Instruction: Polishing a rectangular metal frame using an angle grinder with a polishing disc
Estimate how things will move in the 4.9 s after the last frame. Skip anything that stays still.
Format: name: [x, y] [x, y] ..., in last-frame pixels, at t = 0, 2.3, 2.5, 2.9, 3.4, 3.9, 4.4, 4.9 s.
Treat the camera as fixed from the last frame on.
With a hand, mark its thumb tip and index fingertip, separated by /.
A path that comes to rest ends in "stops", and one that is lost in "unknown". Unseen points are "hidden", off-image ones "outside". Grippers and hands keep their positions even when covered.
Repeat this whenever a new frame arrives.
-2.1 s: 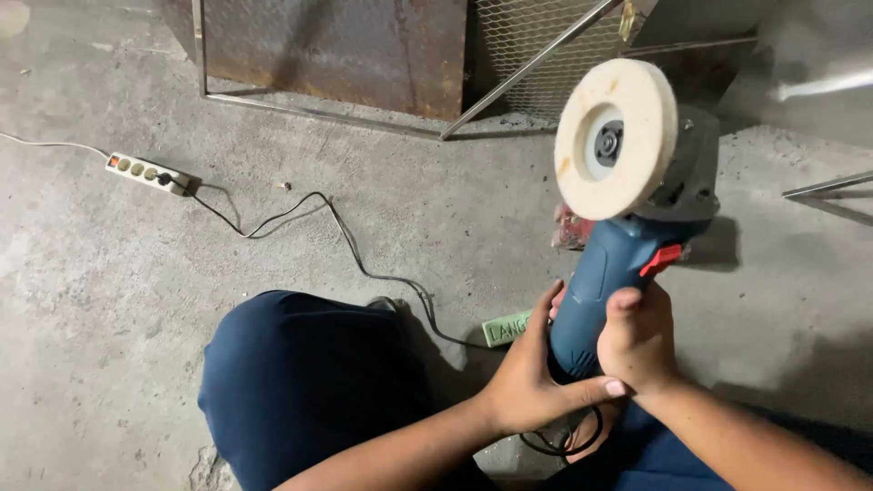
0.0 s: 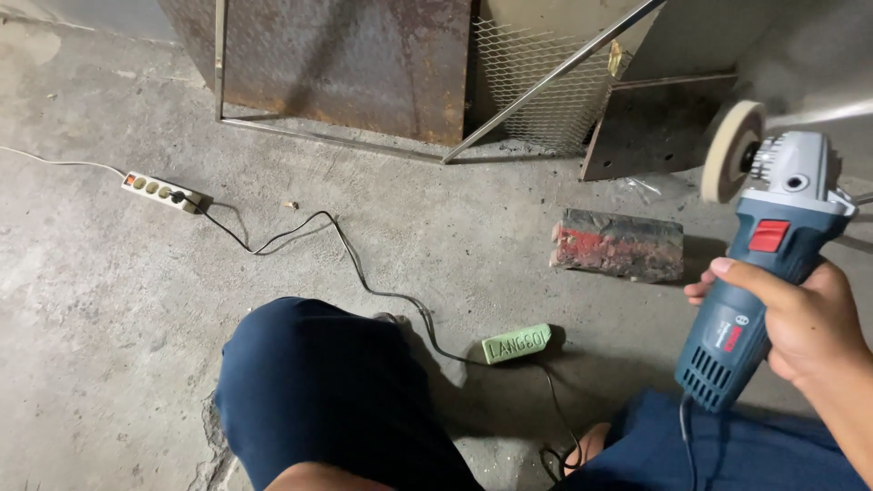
blue angle grinder with polishing disc: [764, 259] [813, 264] [801, 254] [794, 218] [795, 229] [854, 256] outside outside
four-sided steel tube frame: [334, 140] [334, 140] [334, 140] [334, 140] outside outside outside outside
right hand: [715, 265]/[723, 273] [756, 271]/[772, 270] [747, 264]/[758, 266] [738, 239]/[747, 246] [745, 248]/[753, 255] [787, 275]/[794, 288] outside outside

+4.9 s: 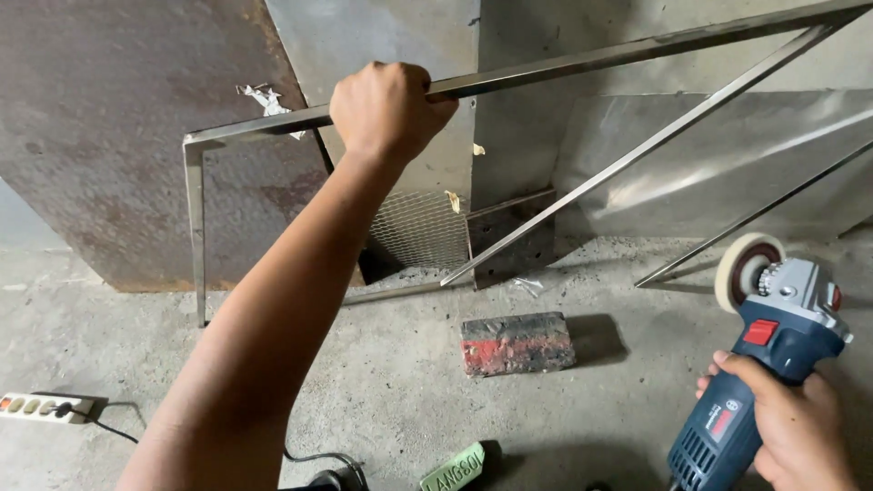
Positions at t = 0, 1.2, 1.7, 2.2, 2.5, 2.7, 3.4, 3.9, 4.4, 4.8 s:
blue angle grinder with polishing disc: [764, 357] outside outside outside outside outside outside outside outside outside
four-sided steel tube frame: [498, 79] [539, 312] [537, 349] [530, 352] [525, 346] [521, 350] [514, 370] [517, 368] [514, 362] [504, 385]
left hand: [434, 102]/[415, 114] [442, 298]/[419, 332] [438, 328]/[416, 362] [421, 341]/[417, 368] [426, 333]/[413, 361] [417, 338]/[410, 365] [410, 366]/[409, 390] [414, 364]/[407, 390] [409, 362]/[408, 380] [451, 387]/[421, 399]
right hand: [713, 351]/[727, 363] outside outside outside outside outside outside outside outside outside

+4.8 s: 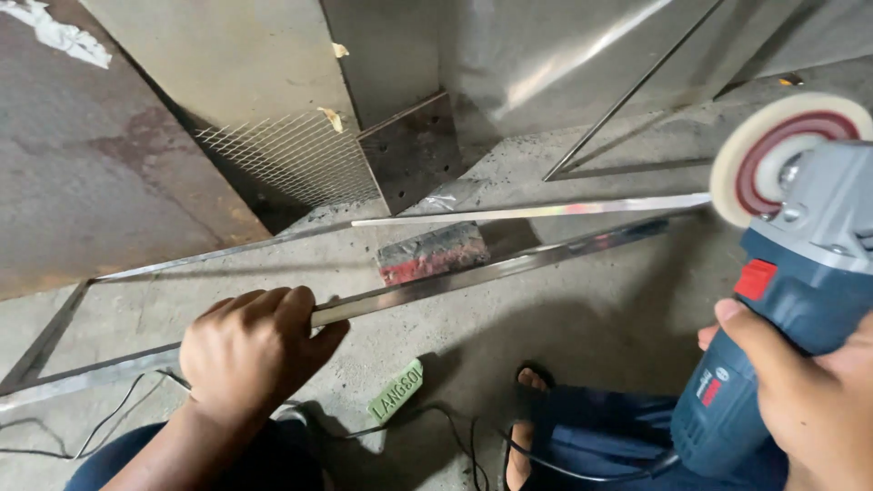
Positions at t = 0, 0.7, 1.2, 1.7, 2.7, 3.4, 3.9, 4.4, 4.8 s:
blue angle grinder with polishing disc: [798, 293] [841, 377] [824, 376] [793, 350] [717, 352] [717, 343] [706, 344] [718, 337] [699, 337]
four-sided steel tube frame: [389, 296] [401, 319] [438, 329] [437, 329] [447, 325] [448, 318] stops
left hand: [328, 310]/[294, 330] [366, 355]/[334, 350] [373, 374]/[371, 339] [424, 351]/[424, 313] [430, 344]/[388, 356] [433, 339]/[393, 358] [430, 338]/[390, 356] stops
right hand: [723, 299]/[740, 304] [798, 385]/[783, 380] [750, 389]/[761, 401] [734, 365]/[731, 343] [666, 372]/[701, 365] [667, 361]/[710, 352] [659, 364]/[690, 352] [668, 352]/[715, 340] [655, 361]/[693, 349]

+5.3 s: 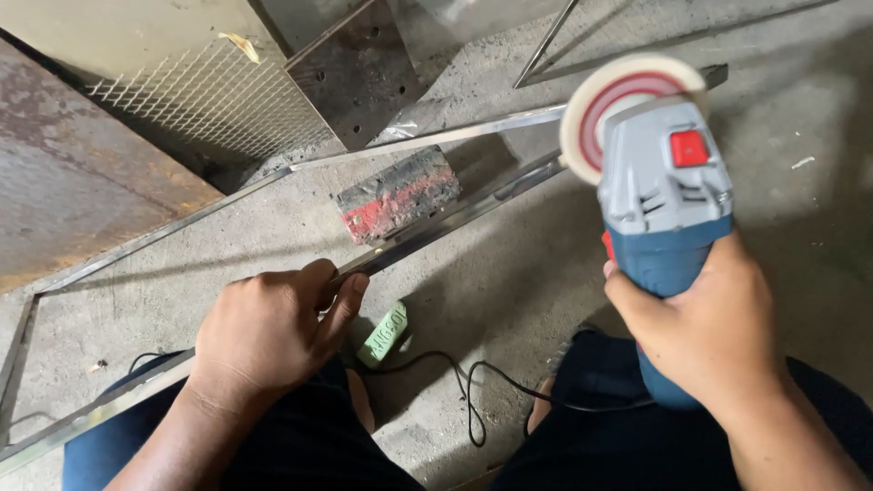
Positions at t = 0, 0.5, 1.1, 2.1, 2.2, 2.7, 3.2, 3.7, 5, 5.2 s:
blue angle grinder with polishing disc: [664, 235] [672, 233] [638, 249] [738, 260] [734, 259] [785, 291] [801, 325] [732, 300] [705, 289] [669, 291]
four-sided steel tube frame: [375, 259] [374, 260] [374, 253] [375, 313] [377, 304] [385, 292] [398, 291] [395, 290] stops
left hand: [358, 286]/[320, 308] [358, 286]/[319, 309] [356, 280]/[318, 305] [405, 316]/[358, 322] [407, 314]/[360, 319] [406, 305]/[359, 322] [405, 304]/[358, 335] [405, 307]/[354, 336] [402, 301]/[355, 324] [402, 303]/[353, 323]
right hand: [612, 268]/[663, 235] [618, 269]/[660, 255] [597, 289]/[649, 250] [696, 287]/[707, 298] [692, 292]/[708, 301] [698, 333]/[738, 317] [701, 356]/[734, 339] [645, 328]/[709, 309] [631, 322]/[667, 311] [613, 331]/[670, 310]

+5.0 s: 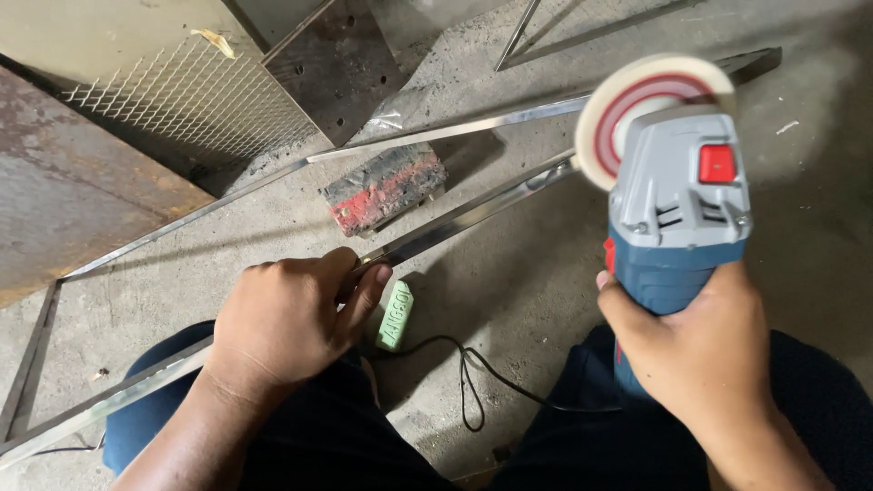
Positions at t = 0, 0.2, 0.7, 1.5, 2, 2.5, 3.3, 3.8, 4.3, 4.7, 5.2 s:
blue angle grinder with polishing disc: [675, 243] [642, 249] [642, 248] [612, 257] [611, 260] [623, 255] [654, 242] [638, 244] [630, 244] [754, 203] [800, 197]
left hand: [381, 276]/[336, 302] [380, 278]/[334, 301] [380, 274]/[334, 300] [375, 276]/[331, 298] [373, 277]/[330, 299] [371, 278]/[329, 300] [369, 280]/[325, 300] [366, 278]/[325, 297] [363, 275]/[322, 296] [354, 276]/[313, 306] [350, 275]/[348, 267]
right hand: [606, 281]/[641, 268] [589, 292]/[645, 268] [587, 290]/[637, 262] [569, 303]/[616, 266] [570, 306]/[622, 269] [575, 303]/[615, 274] [592, 290]/[641, 264] [582, 293]/[632, 263] [581, 292]/[628, 264] [677, 237]/[718, 225] [732, 224]/[759, 210]

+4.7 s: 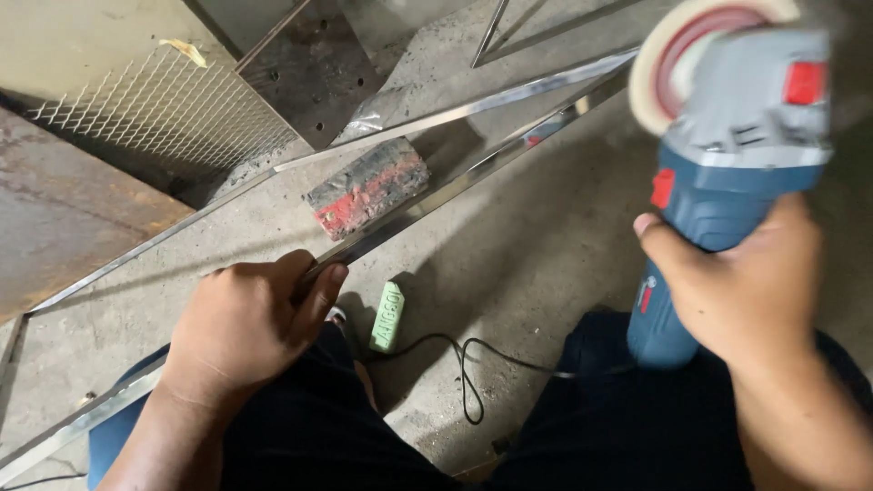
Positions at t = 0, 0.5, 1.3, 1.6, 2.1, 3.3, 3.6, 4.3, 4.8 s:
blue angle grinder with polishing disc: [723, 177] [768, 169] [723, 169] [733, 159] [720, 162] [678, 171] [615, 199] [607, 198] [566, 215]
left hand: [336, 275]/[297, 308] [332, 274]/[330, 266] [349, 273]/[313, 291] [348, 275]/[307, 295] [347, 276]/[309, 296] [350, 287]/[313, 295] stops
right hand: [652, 216]/[691, 201] [705, 201]/[730, 185] [671, 210]/[716, 179] [679, 203]/[722, 173] [671, 208]/[705, 174] [631, 225]/[669, 206] [590, 260]/[622, 226] [580, 258]/[630, 226] [553, 277]/[588, 227]

